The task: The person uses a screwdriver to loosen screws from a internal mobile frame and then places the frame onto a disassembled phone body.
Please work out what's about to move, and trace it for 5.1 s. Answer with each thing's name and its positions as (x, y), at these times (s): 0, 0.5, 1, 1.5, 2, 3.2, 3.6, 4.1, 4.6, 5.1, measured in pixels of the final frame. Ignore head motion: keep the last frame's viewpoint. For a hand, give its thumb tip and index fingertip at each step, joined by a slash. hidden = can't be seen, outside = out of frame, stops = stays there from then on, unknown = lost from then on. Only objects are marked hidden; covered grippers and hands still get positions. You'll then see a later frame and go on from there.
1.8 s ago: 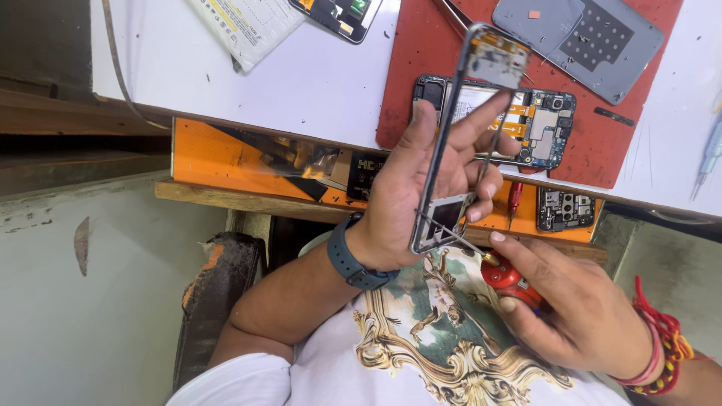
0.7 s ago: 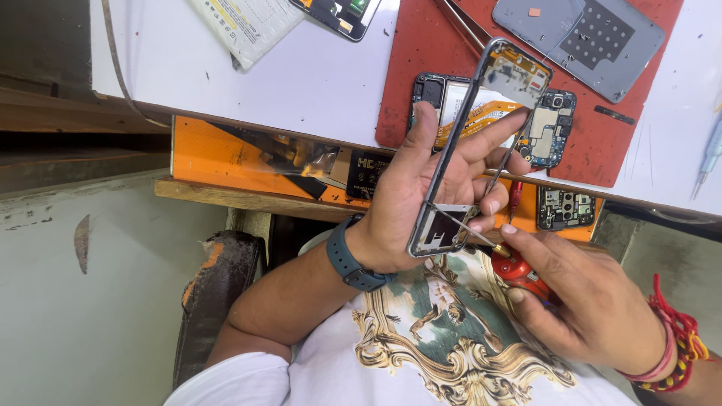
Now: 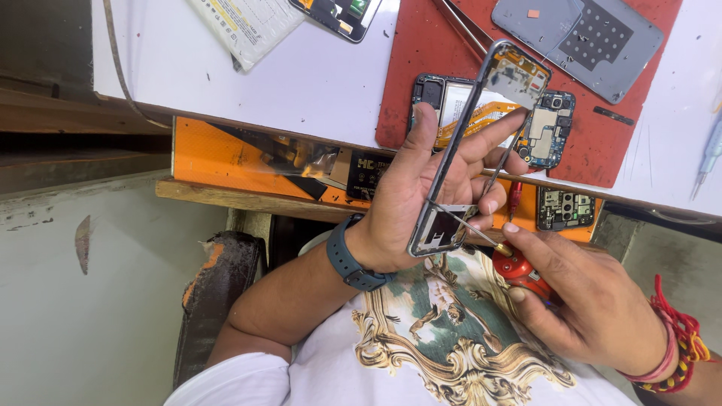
grey phone midframe: (479, 149) (478, 150) (480, 152) (484, 159) (489, 167) (491, 184) (491, 188) (490, 194) (489, 195) (483, 191)
red electric screwdriver tool: (517, 268) (518, 267) (520, 263) (525, 257) (531, 250) (547, 236) (554, 231) (563, 224) (566, 221) (561, 234)
left hand: (410, 107)/(516, 127) (410, 108)/(515, 124) (413, 111)/(517, 128) (420, 118)/(524, 136) (431, 125)/(530, 147) (436, 140)/(538, 164) (441, 143)/(535, 170) (447, 151)/(533, 177) (462, 160)/(533, 174) (458, 160)/(525, 164)
right hand: (522, 295)/(513, 224) (525, 295)/(515, 222) (525, 289)/(517, 217) (529, 285)/(523, 213) (531, 279)/(531, 209) (541, 263)/(550, 192) (545, 254)/(557, 187) (552, 247)/(568, 177) (556, 245)/(572, 176) (553, 261)/(569, 193)

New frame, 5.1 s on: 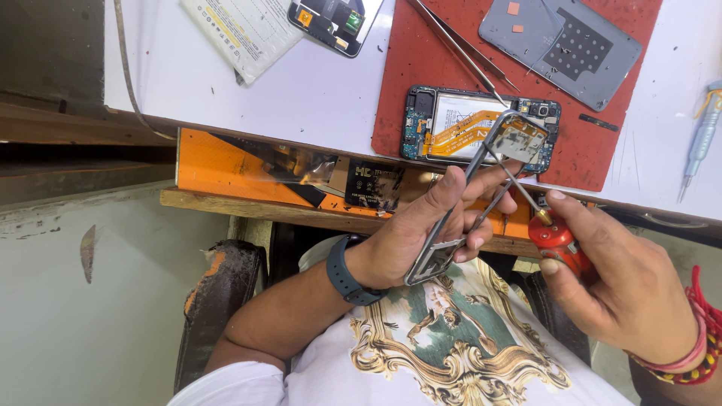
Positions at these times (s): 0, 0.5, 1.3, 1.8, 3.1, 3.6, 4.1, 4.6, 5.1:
grey phone midframe: (476, 197) (474, 199) (475, 205) (475, 206) (472, 196) (477, 209) (425, 148) (369, 117) (335, 153)
red electric screwdriver tool: (555, 238) (554, 241) (559, 234) (554, 246) (528, 265) (536, 257) (510, 283) (474, 295) (509, 268)
left hand: (450, 167)/(518, 170) (448, 168)/(515, 171) (453, 176)/(516, 178) (453, 179)/(512, 174) (427, 168)/(509, 168) (435, 176)/(515, 169) (375, 141)/(451, 104) (322, 124)/(391, 74) (345, 193)/(361, 102)
right hand: (548, 265)/(561, 198) (547, 267)/(556, 199) (552, 260)/(564, 193) (548, 270)/(556, 202) (531, 294)/(526, 225) (535, 286)/(536, 217) (510, 306)/(502, 243) (478, 317)/(466, 262) (504, 291)/(501, 228)

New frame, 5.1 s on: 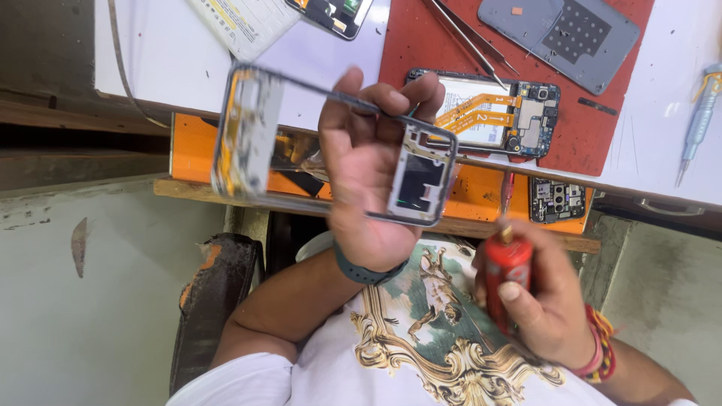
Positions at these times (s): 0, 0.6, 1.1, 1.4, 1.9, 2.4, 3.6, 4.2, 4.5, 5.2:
grey phone midframe: (335, 144) (434, 224) (404, 225) (383, 215) (380, 216) (378, 216) (379, 220) (384, 228) stops
red electric screwdriver tool: (509, 262) (559, 183) (533, 206) (531, 234) (529, 234) (530, 234) (526, 233) (520, 239) stops
left hand: (346, 185)/(362, 92) (473, 248)/(492, 155) (407, 202)/(473, 134) (377, 191)/(456, 130) (366, 189)/(449, 139) (362, 189)/(447, 138) (365, 199)/(451, 149) (381, 208)/(463, 164) (382, 205)/(451, 180) (376, 203)/(452, 167)
right hand: (504, 285)/(500, 221) (530, 214)/(547, 144) (526, 231)/(529, 163) (529, 254)/(528, 194) (528, 257)/(524, 192) (529, 258)/(524, 194) (528, 257)/(523, 193) (525, 262)/(515, 196) stops

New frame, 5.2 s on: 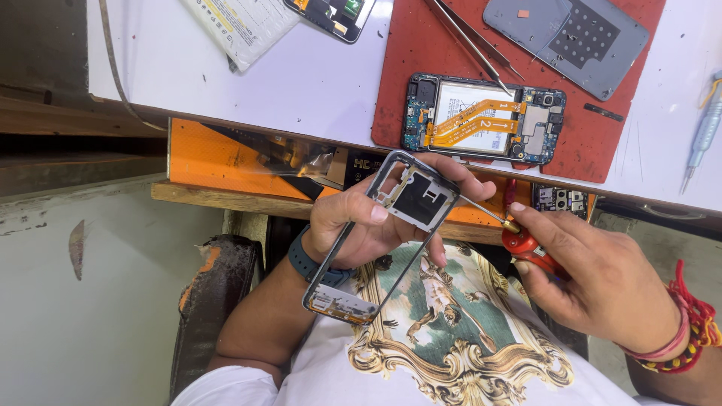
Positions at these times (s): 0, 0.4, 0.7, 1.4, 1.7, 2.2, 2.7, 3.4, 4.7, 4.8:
left hand: (377, 210)/(455, 172) (379, 210)/(448, 169) (374, 208)/(455, 171) (386, 217)/(462, 174) (389, 219)/(462, 183) (389, 219)/(452, 191) (389, 217)/(450, 187) (389, 210)/(452, 182) (385, 211)/(459, 173) (384, 213)/(460, 174)
right hand: (530, 269)/(520, 204) (530, 266)/(521, 201) (531, 268)/(521, 202) (522, 264)/(514, 200) (520, 269)/(511, 210) (514, 266)/(505, 203) (515, 267)/(508, 204) (513, 264)/(509, 202) (518, 263)/(513, 202) (519, 263)/(512, 202)

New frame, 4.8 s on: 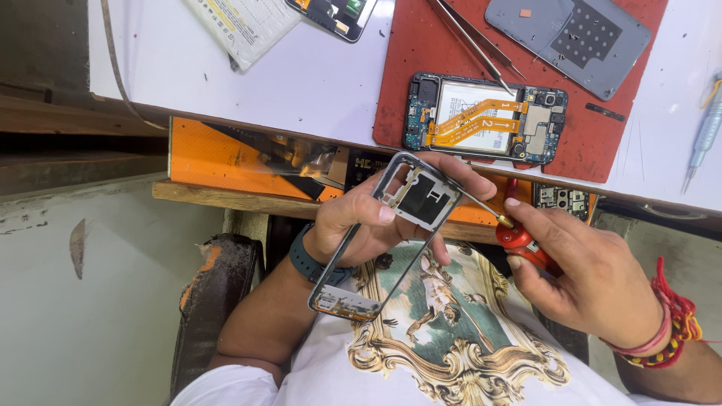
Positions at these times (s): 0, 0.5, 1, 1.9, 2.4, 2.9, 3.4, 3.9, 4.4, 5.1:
grey phone midframe: (385, 237) (394, 245) (391, 244) (395, 243) (400, 246) (400, 247) (403, 250) (405, 254) (411, 253) (400, 255)
red electric screwdriver tool: (518, 240) (513, 237) (510, 235) (509, 239) (504, 244) (500, 250) (505, 251) (512, 238) (527, 248) (516, 245)
left hand: (386, 212)/(461, 173) (398, 224)/(472, 164) (399, 220)/(469, 173) (404, 223)/(473, 167) (416, 224)/(477, 162) (419, 222)/(469, 160) (426, 229)/(469, 168) (424, 236)/(482, 175) (426, 231)/(495, 188) (410, 230)/(470, 197)
right hand: (520, 262)/(513, 201) (512, 259)/(507, 199) (513, 258)/(506, 198) (506, 261)/(504, 199) (505, 267)/(500, 207) (509, 272)/(495, 213) (507, 275)/(501, 213) (508, 259)/(510, 200) (524, 270)/(525, 213) (512, 262)/(512, 204)

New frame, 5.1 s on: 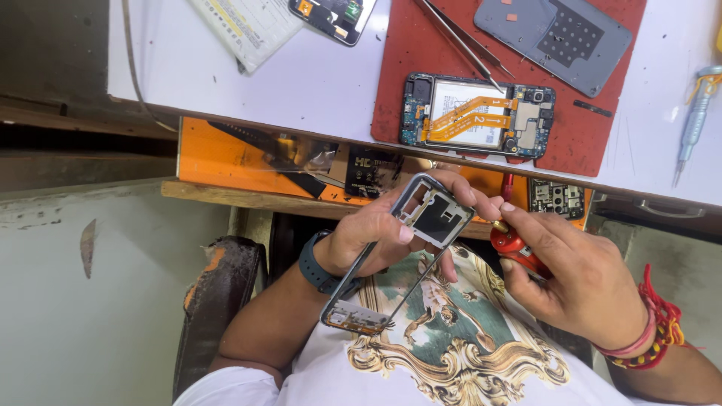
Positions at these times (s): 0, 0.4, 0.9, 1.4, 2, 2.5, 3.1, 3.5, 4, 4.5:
grey phone midframe: (398, 254) (390, 250) (382, 237) (390, 237) (390, 230) (407, 199) (441, 150) (421, 138) (431, 145) (431, 146)
red electric screwdriver tool: (513, 245) (507, 239) (503, 228) (500, 224) (517, 226) (482, 254) (480, 215) (459, 265) (472, 259) (474, 251)
left hand: (408, 229)/(466, 197) (399, 223)/(463, 182) (389, 209)/(461, 172) (399, 211)/(466, 168) (393, 183)/(461, 142) (384, 121)/(442, 77) (409, 126)/(473, 96) (389, 104)/(451, 85) (400, 112)/(464, 98) (391, 108)/(463, 101)
right hand: (510, 262)/(508, 205) (505, 258)/(503, 201) (499, 248)/(498, 191) (495, 246)/(497, 186) (508, 243)/(520, 189) (459, 281)/(478, 216) (452, 238)/(473, 182) (464, 286)/(449, 229) (476, 282)/(465, 221) (481, 276)/(470, 215)

